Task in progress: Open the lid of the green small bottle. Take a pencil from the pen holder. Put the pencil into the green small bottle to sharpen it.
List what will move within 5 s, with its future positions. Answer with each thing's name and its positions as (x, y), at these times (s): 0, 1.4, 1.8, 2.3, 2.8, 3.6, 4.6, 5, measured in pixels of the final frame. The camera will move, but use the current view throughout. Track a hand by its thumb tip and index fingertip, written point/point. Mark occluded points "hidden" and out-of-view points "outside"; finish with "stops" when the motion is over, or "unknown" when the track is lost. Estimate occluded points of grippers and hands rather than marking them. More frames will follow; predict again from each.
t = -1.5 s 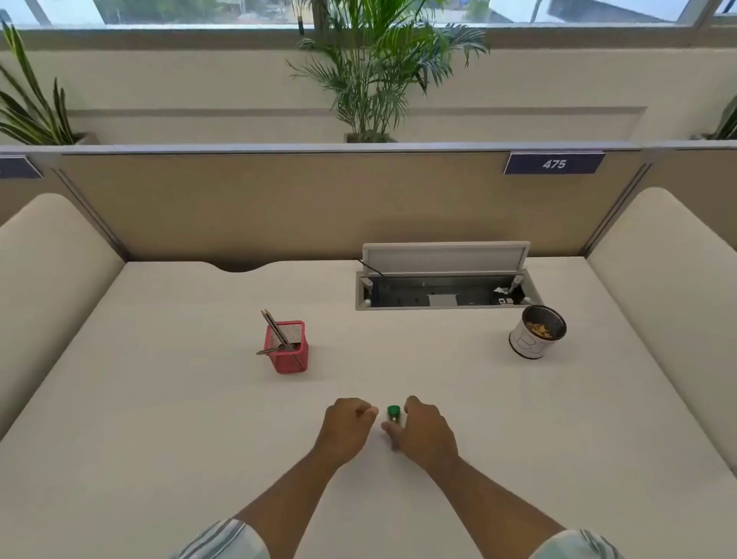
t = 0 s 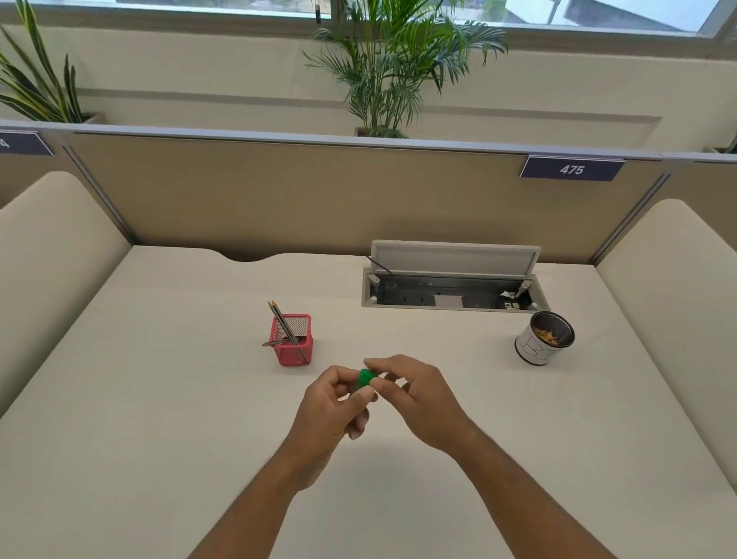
small clear bottle sharpener with green flip lid: (364, 380) (245, 380) (229, 372) (243, 353) (276, 349) (298, 374) (323, 371) (325, 366)
black and silver striped pencil: (278, 342) (278, 342) (279, 334) (282, 322) (318, 338) (356, 395) (364, 398) (370, 390)
left hand: (372, 387)/(368, 382) (240, 377)/(252, 372) (233, 373)/(232, 367) (242, 363)/(243, 350) (269, 360)/(276, 347) (298, 380)/(298, 355) (297, 364)/(306, 345) (301, 360)/(307, 343)
right hand: (377, 377)/(366, 360) (283, 347)/(281, 340) (270, 340)/(265, 337) (292, 296)/(285, 294) (317, 335)/(303, 328) (357, 402)/(354, 395) (368, 402)/(375, 425) (373, 408)/(385, 416)

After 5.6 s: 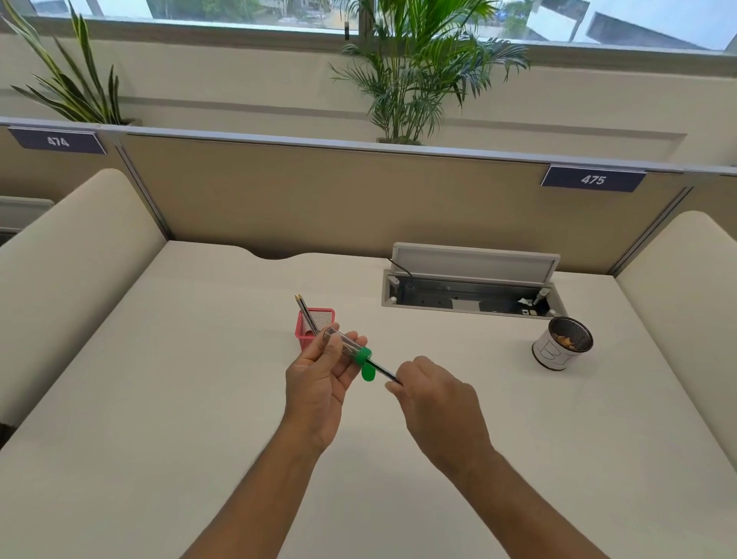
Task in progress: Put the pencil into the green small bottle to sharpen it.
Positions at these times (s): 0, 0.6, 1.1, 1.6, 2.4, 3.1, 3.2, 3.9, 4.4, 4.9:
black and silver striped pencil: (391, 377) (390, 378) (392, 382) (392, 389) (391, 383) (414, 419) (416, 421) (383, 384) (391, 384) (395, 388)
right hand: (390, 391)/(406, 395) (384, 391)/(404, 397) (382, 387)/(403, 389) (368, 395)/(391, 382) (381, 389)/(402, 394) (398, 383)/(387, 408) (400, 384)/(388, 408) (387, 383)/(384, 390) (384, 385)/(402, 391) (373, 402)/(405, 393)

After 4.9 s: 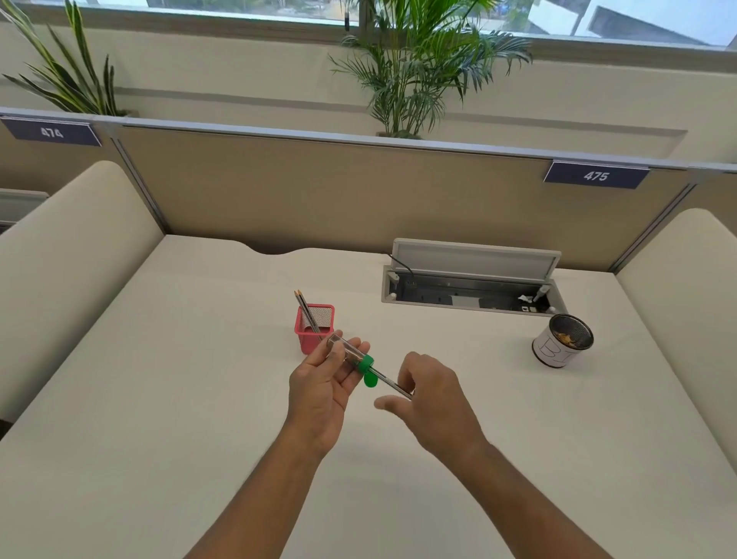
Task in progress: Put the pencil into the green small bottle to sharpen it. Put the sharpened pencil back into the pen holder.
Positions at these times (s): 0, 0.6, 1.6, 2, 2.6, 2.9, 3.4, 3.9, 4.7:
small clear bottle sharpener with green flip lid: (355, 355) (357, 357) (358, 351) (353, 352) (310, 354) (292, 357) (277, 357) (281, 357) (284, 349)
black and silver striped pencil: (396, 386) (395, 387) (382, 372) (389, 386) (382, 379) (367, 355) (308, 281) (300, 299) (305, 311)
left hand: (334, 346)/(341, 336) (337, 349)/(342, 338) (337, 341)/(343, 328) (332, 344)/(342, 330) (292, 351)/(302, 341) (274, 354)/(282, 345) (258, 354)/(266, 346) (264, 355)/(271, 348) (265, 346)/(272, 340)
right hand: (374, 399)/(406, 391) (372, 394)/(396, 382) (383, 373)/(402, 390) (395, 370)/(389, 396) (391, 371)/(380, 386) (364, 341)/(351, 340) (307, 274)/(308, 273) (301, 305)/(304, 307) (309, 298)/(308, 296)

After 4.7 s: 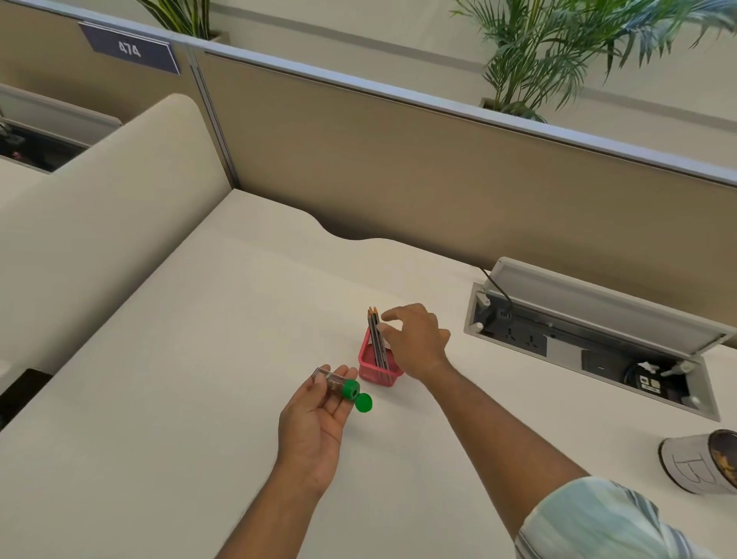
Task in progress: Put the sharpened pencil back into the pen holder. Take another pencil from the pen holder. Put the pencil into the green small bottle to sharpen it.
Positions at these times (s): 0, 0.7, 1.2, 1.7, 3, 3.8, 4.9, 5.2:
small clear bottle sharpener with green flip lid: (343, 385) (349, 382) (394, 391) (432, 423) (431, 432) (427, 430) (422, 428) (429, 437)
black and silver striped pencil: (379, 338) (406, 318) (453, 398) (490, 490) (491, 502) (500, 511) (478, 476) (477, 484)
left hand: (322, 378)/(331, 368) (328, 374)/(337, 363) (372, 381)/(387, 364) (410, 408)/(424, 393) (410, 416)/(420, 400) (408, 416)/(417, 402) (403, 420)/(416, 409) (409, 423)/(421, 412)
right hand: (384, 321)/(382, 315) (415, 298)/(413, 296) (465, 407)/(453, 392) (496, 493)/(475, 462) (457, 538)/(490, 481) (476, 528)/(512, 524) (485, 509)/(513, 535) (492, 484)/(502, 518)

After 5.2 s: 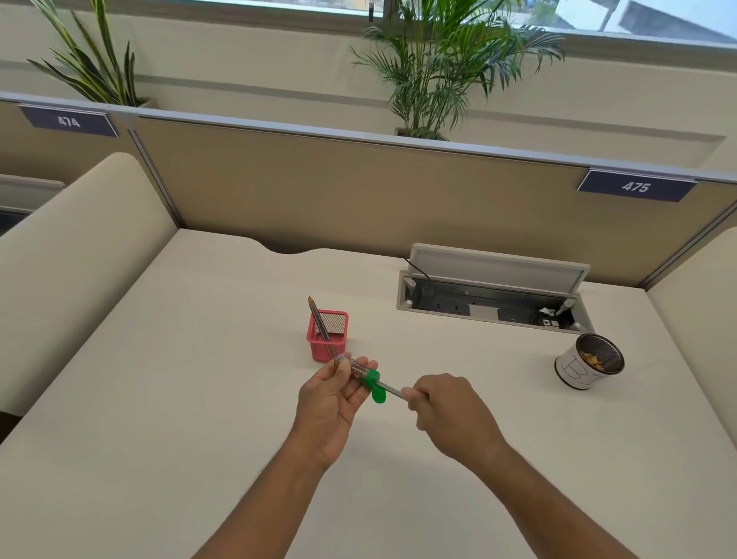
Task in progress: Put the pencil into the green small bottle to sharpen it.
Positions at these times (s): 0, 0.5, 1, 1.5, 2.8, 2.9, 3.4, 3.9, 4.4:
small clear bottle sharpener with green flip lid: (362, 372) (357, 367) (359, 365) (361, 364) (348, 358) (348, 358) (358, 363) (367, 361) (372, 363)
left hand: (344, 363)/(354, 357) (339, 360)/(351, 354) (343, 356)/(355, 350) (342, 355)/(355, 344) (330, 352)/(344, 342) (331, 352)/(342, 344) (339, 355)/(351, 348) (347, 353)/(355, 342) (352, 355)/(361, 340)
right hand: (404, 385)/(417, 409) (400, 407)/(417, 410) (391, 400)/(413, 398) (401, 386)/(399, 419) (397, 390)/(402, 400) (395, 389)/(403, 393) (410, 410)/(412, 413) (399, 407)/(415, 401) (401, 381)/(399, 409)

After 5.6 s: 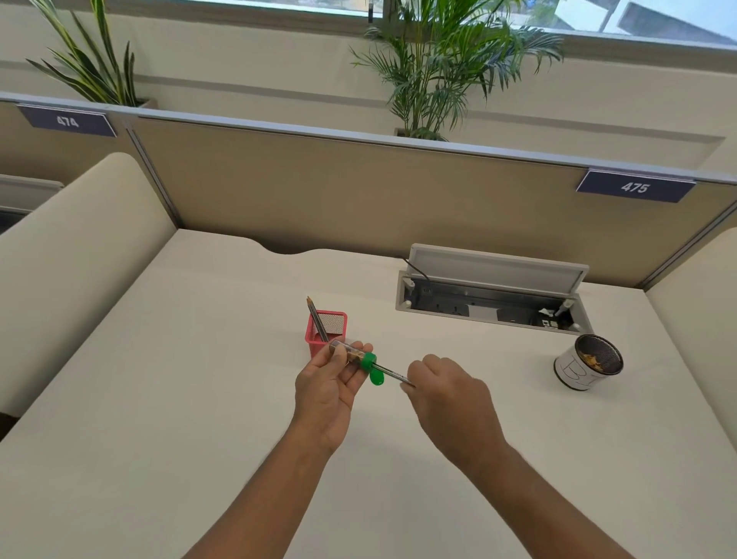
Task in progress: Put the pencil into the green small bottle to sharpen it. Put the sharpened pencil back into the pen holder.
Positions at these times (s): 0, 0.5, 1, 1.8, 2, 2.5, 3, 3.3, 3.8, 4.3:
small clear bottle sharpener with green flip lid: (358, 356) (363, 354) (365, 360) (363, 358) (365, 359) (366, 362) (338, 354) (323, 356) (303, 358) (301, 362)
black and silver striped pencil: (400, 377) (407, 382) (395, 384) (400, 387) (391, 378) (408, 408) (418, 422) (399, 395) (337, 298) (316, 310)
left hand: (341, 349)/(353, 341) (346, 346)/(354, 335) (346, 352)/(354, 342) (345, 349)/(353, 339) (346, 350)/(353, 340) (346, 353)/(357, 341) (319, 351)/(339, 345) (306, 355)/(317, 343) (286, 357)/(293, 347) (283, 360)/(290, 351)
right hand: (404, 392)/(418, 393) (389, 379)/(410, 384) (400, 375)/(402, 405) (379, 393)/(404, 392) (396, 407)/(411, 407) (400, 383)/(396, 416) (404, 389)/(397, 419) (391, 374)/(384, 385) (335, 292)/(337, 292) (318, 305)/(322, 316)

